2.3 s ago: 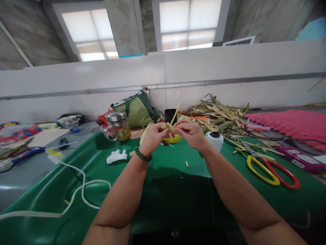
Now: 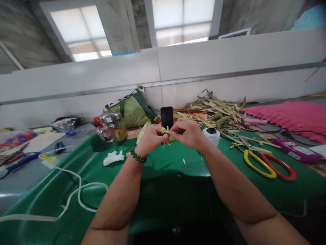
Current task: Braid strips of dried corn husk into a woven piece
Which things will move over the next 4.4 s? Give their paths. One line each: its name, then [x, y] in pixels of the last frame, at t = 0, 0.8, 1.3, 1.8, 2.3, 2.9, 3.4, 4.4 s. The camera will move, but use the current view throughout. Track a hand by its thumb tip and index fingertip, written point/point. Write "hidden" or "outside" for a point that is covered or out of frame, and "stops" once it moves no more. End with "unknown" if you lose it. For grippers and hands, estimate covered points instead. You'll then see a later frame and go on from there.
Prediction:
pale green corn husk braid: [167, 131] [166, 130] [164, 133] [168, 135] [160, 136] [169, 131] [174, 137] [163, 126]
left hand: [170, 136]/[169, 142] [171, 134]/[170, 141] [168, 136]/[169, 139] [170, 141]/[172, 144] [173, 135]/[169, 138] [178, 134]/[174, 140] [181, 143]/[177, 147] [167, 122]/[167, 123]
right hand: [169, 132]/[170, 135] [170, 128]/[168, 132] [169, 136]/[161, 133] [174, 139]/[169, 140] [162, 136]/[161, 140] [169, 124]/[171, 128] [177, 115]/[180, 121] [163, 138]/[162, 141]

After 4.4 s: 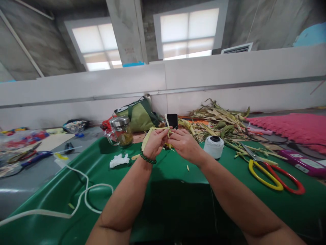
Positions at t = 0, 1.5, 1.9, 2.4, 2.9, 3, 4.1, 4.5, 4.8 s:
pale green corn husk braid: [169, 131] [166, 131] [176, 136] [174, 134] [173, 135] [169, 133] [179, 143] [181, 145] [180, 142]
left hand: [173, 129]/[173, 129] [168, 126]/[169, 132] [179, 136]/[177, 142] [177, 133]/[174, 141] [174, 131]/[171, 136] [172, 129]/[169, 135] [190, 153]/[186, 153] [189, 147]/[184, 152] [182, 133]/[182, 147]
right hand: [169, 143]/[167, 146] [182, 129]/[183, 133] [179, 125]/[181, 132] [175, 128]/[178, 134] [178, 126]/[180, 134] [175, 128]/[177, 136] [176, 142]/[179, 146] [176, 134]/[179, 141] [183, 143]/[185, 146]

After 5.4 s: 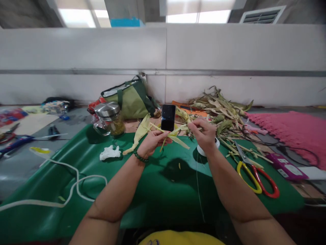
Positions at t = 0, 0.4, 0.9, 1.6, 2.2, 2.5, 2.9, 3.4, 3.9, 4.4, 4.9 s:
pale green corn husk braid: [169, 135] [170, 132] [165, 132] [166, 130] [170, 134] [169, 133] [170, 134] [172, 139] [173, 140] [173, 142] [180, 130]
left hand: [172, 132]/[171, 135] [174, 134]/[171, 129] [169, 129]/[167, 128] [169, 129]/[168, 130] [173, 134]/[171, 134] [170, 128]/[170, 135] [172, 133]/[169, 134] [176, 142]/[176, 142] [175, 142]/[172, 148] [177, 150]/[178, 151] [156, 122]/[160, 132]
right hand: [188, 125]/[190, 132] [166, 141]/[170, 150] [163, 145]/[169, 154] [165, 146]/[168, 154] [172, 138]/[172, 141] [172, 139]/[171, 141] [171, 140]/[170, 144] [173, 131]/[174, 137] [176, 129]/[176, 133] [168, 140]/[173, 146] [184, 121]/[186, 128]

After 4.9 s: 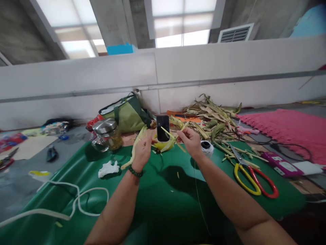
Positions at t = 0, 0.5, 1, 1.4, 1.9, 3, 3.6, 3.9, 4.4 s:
pale green corn husk braid: [175, 139] [169, 147] [168, 148] [163, 148] [166, 144] [163, 144] [165, 147] [166, 146] [162, 146]
left hand: [151, 134]/[156, 143] [171, 149]/[169, 154] [172, 146]/[169, 155] [166, 143]/[162, 154] [167, 146]/[165, 151] [167, 144]/[168, 142] [170, 149]/[171, 147] [170, 150]/[171, 149] [163, 146]/[161, 142]
right hand: [177, 130]/[180, 136] [167, 141]/[172, 147] [168, 138]/[174, 144] [166, 152]/[173, 159] [170, 144]/[170, 146] [168, 146]/[166, 149] [166, 144]/[171, 149] [165, 144]/[174, 149] [167, 150]/[163, 152]

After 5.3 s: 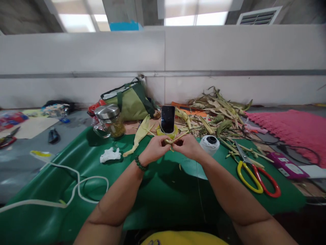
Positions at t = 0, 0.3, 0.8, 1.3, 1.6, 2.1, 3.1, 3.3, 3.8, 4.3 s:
left hand: [172, 146]/[173, 147] [175, 140]/[171, 144] [174, 142]/[168, 139] [173, 141]/[169, 140] [174, 143]/[170, 142] [173, 141]/[165, 138] [174, 144]/[168, 132] [175, 144]/[169, 129] [173, 148]/[170, 130] [182, 157]/[176, 156]
right hand: [171, 145]/[174, 150] [172, 139]/[172, 139] [170, 141]/[173, 146] [173, 140]/[175, 144] [173, 141]/[176, 146] [174, 141]/[176, 145] [170, 140]/[176, 140] [169, 141]/[171, 138] [169, 143]/[171, 145] [171, 139]/[172, 143]

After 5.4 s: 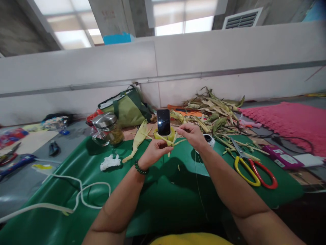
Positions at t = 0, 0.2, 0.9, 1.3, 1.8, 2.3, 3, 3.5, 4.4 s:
pale green corn husk braid: [171, 144] [170, 143] [167, 138] [168, 141] [170, 146] [171, 146] [174, 151] [171, 142] [174, 147]
left hand: [175, 149]/[169, 152] [175, 149]/[170, 151] [170, 140]/[168, 146] [173, 149]/[176, 151] [178, 149]/[173, 157] [176, 143]/[173, 153] [180, 154]/[176, 161] [176, 146]/[168, 142] [177, 156]/[169, 149]
right hand: [175, 130]/[176, 134] [175, 127]/[178, 131] [171, 138]/[172, 138] [168, 141]/[167, 143] [169, 142]/[168, 143] [175, 141]/[176, 144] [169, 147]/[174, 151] [171, 151]/[174, 149] [174, 156]/[178, 152]

